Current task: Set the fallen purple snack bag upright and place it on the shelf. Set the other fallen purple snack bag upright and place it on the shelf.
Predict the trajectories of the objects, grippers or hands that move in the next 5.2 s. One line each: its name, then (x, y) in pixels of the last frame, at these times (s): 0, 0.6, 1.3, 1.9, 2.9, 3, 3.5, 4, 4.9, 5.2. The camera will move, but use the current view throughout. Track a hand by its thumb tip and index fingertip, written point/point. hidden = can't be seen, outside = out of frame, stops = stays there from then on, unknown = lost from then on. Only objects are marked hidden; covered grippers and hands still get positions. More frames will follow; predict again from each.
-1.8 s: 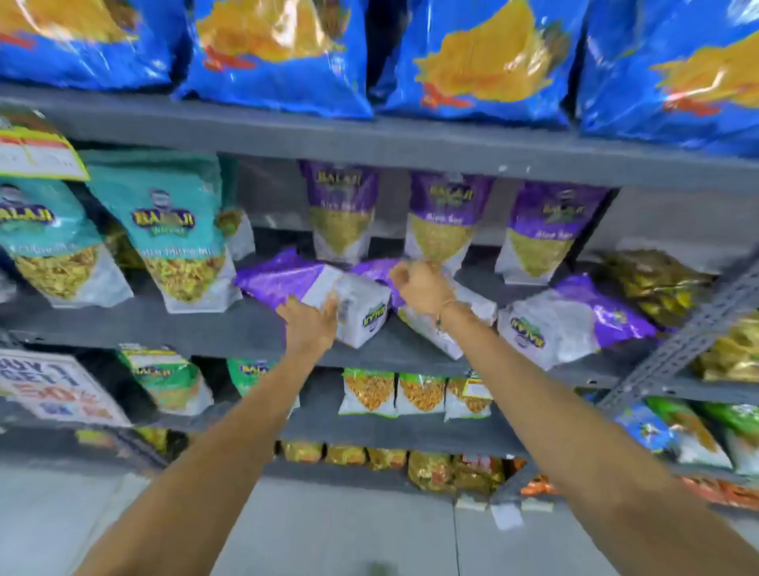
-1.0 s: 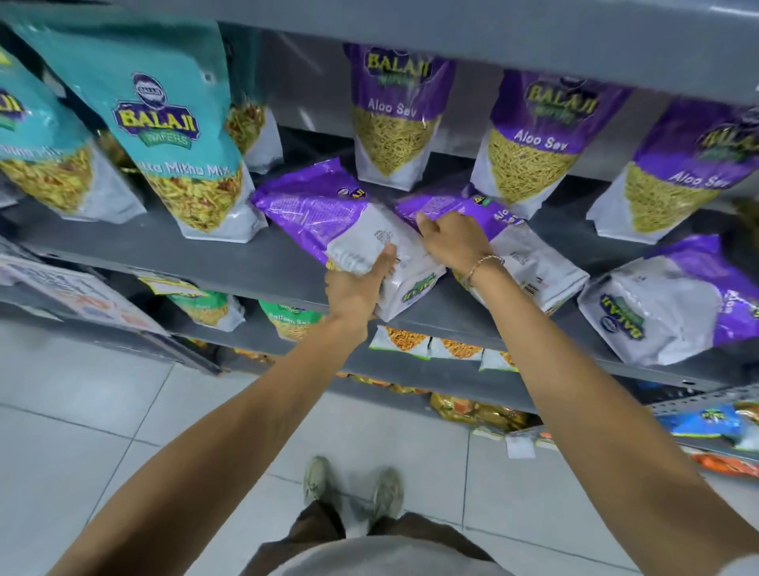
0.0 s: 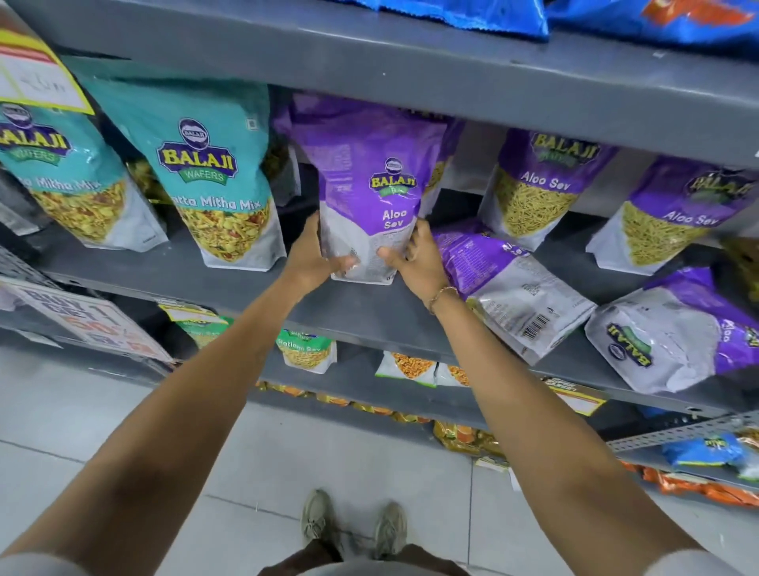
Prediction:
purple Balaji Aloo Sev snack bag: (370, 190) (365, 194) (362, 191) (351, 198) stops
purple Balaji Aloo Sev snack bag: (504, 285) (504, 285) (504, 285) (484, 282) (515, 237) (529, 230) (519, 212) (508, 211) (505, 222) (525, 226)
left hand: (357, 263)/(331, 220) (390, 259)/(336, 231) (346, 263)/(329, 223) (463, 290)/(443, 297) (554, 297)/(509, 270) (544, 289)/(495, 250) (519, 273)/(474, 242) (524, 279)/(474, 262) (474, 290)/(449, 256) (516, 293)/(502, 285)
right hand: (379, 256)/(400, 225) (411, 263)/(397, 245) (361, 261)/(386, 231) (506, 269)/(501, 269) (560, 298)/(560, 291) (541, 309)/(547, 291) (527, 285)/(550, 262) (547, 296)/(539, 277) (499, 299)/(520, 266) (557, 291)/(559, 271)

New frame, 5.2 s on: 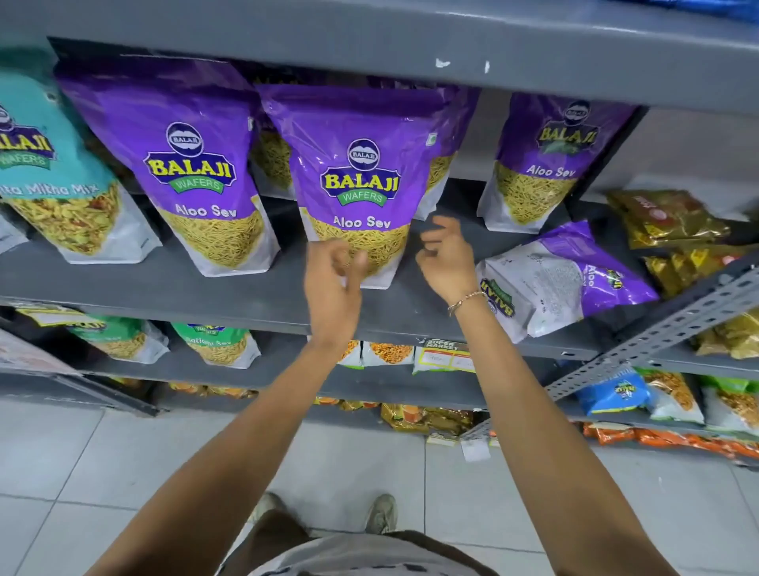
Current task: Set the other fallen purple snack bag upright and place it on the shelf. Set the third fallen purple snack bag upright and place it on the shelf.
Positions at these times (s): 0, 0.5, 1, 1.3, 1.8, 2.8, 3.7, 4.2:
purple Balaji Aloo Sev snack bag: (563, 283) (548, 278) (569, 243) (520, 194) (495, 192) (495, 190) (515, 209) (567, 205)
left hand: (364, 254)/(351, 248) (521, 245)/(487, 262) (495, 260)/(482, 268) (482, 280)/(458, 238) (469, 264)/(443, 245) (475, 261)/(447, 224) (479, 288)/(452, 248) (521, 289)/(497, 247)
right hand: (422, 251)/(426, 232) (542, 279)/(552, 314) (523, 283)/(539, 289) (523, 270)/(545, 243) (501, 254)/(513, 230) (486, 260)/(503, 232) (502, 280)/(514, 257) (547, 278)/(559, 260)

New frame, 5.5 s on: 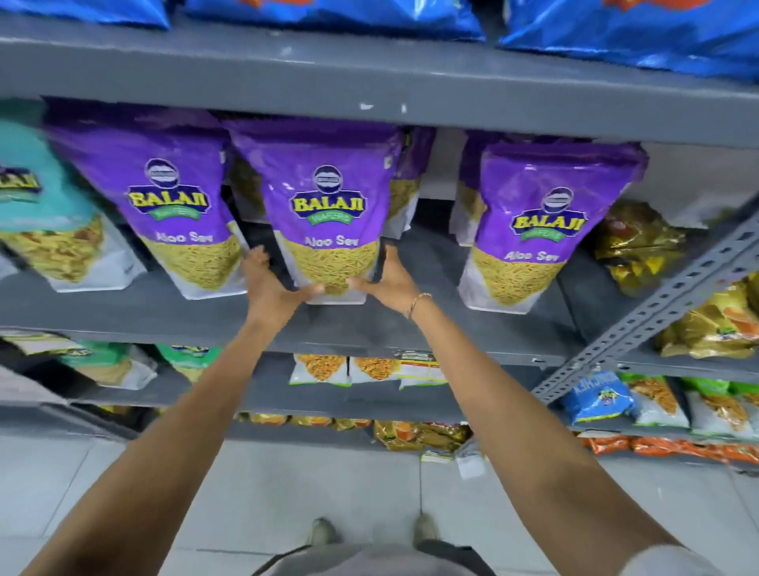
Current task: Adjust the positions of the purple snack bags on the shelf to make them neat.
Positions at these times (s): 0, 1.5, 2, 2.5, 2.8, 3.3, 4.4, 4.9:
purple Balaji Aloo Sev snack bag: (170, 200) (170, 200) (170, 200) (170, 200) (170, 200) (207, 202) (222, 201) (232, 202)
purple Balaji Aloo Sev snack bag: (327, 208) (384, 214) (384, 212) (379, 212) (386, 210) stops
left hand: (320, 285)/(267, 253) (372, 285)/(353, 250) (373, 285)/(351, 249) (348, 296)/(325, 260) (193, 277)/(172, 279) (206, 290)/(188, 260) (231, 280)/(219, 246) (230, 281)/(220, 243)

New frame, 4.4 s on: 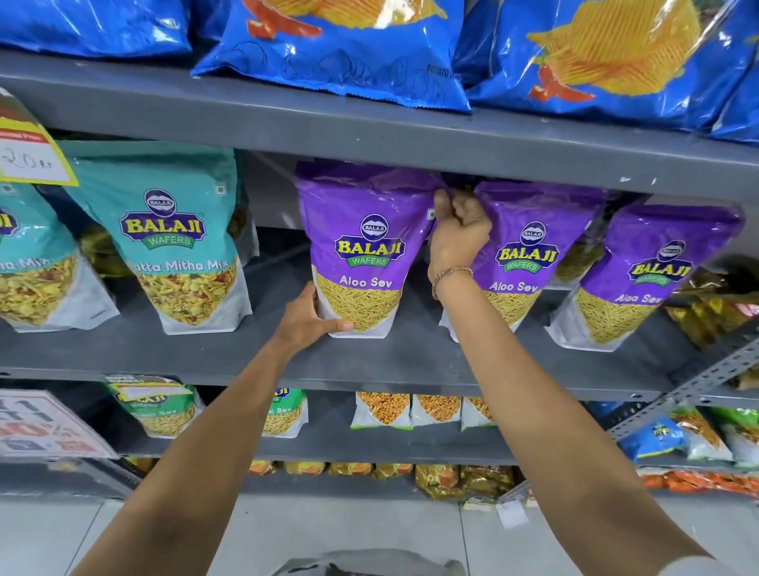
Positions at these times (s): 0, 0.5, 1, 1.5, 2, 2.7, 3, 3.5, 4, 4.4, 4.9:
purple Balaji Aloo Sev snack bag: (522, 258) (522, 258) (522, 258) (522, 258) (522, 258) (522, 258) (522, 258) (522, 258) (516, 259) (504, 259) (505, 259)
left hand: (356, 322)/(334, 288) (355, 322)/(334, 285) (354, 322)/(332, 288) (354, 323)/(332, 286) (353, 323)/(331, 287) (351, 325)/(330, 293) (349, 326)/(329, 294) (354, 330)/(330, 296) (358, 325)/(328, 291) (359, 326)/(328, 292) (360, 335)/(327, 317)

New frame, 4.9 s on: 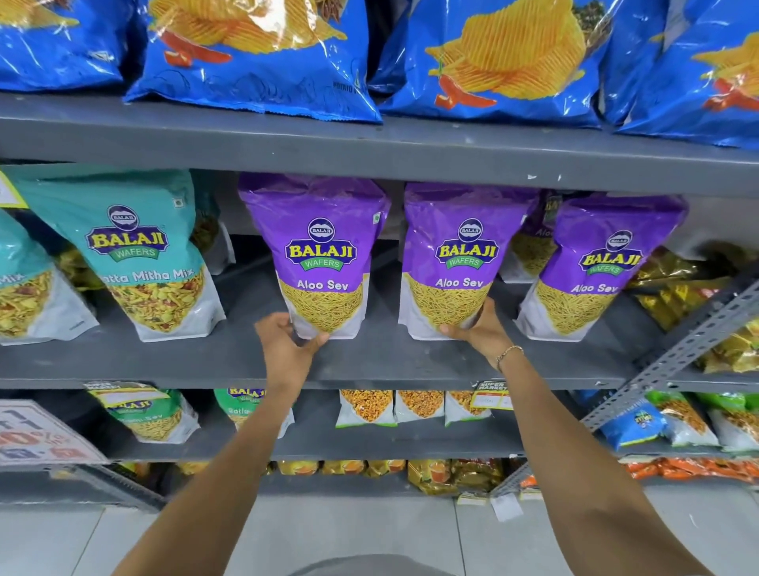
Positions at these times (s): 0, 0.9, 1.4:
purple Balaji Aloo Sev snack bag: (463, 255) (445, 255) (447, 256)
purple Balaji Aloo Sev snack bag: (601, 265) (584, 264) (578, 262)
left hand: (325, 335)/(292, 319) (441, 325)/(405, 306) (443, 326)/(408, 303)
right hand: (439, 331)/(465, 299) (562, 332)/(578, 302) (560, 330)/(582, 301)

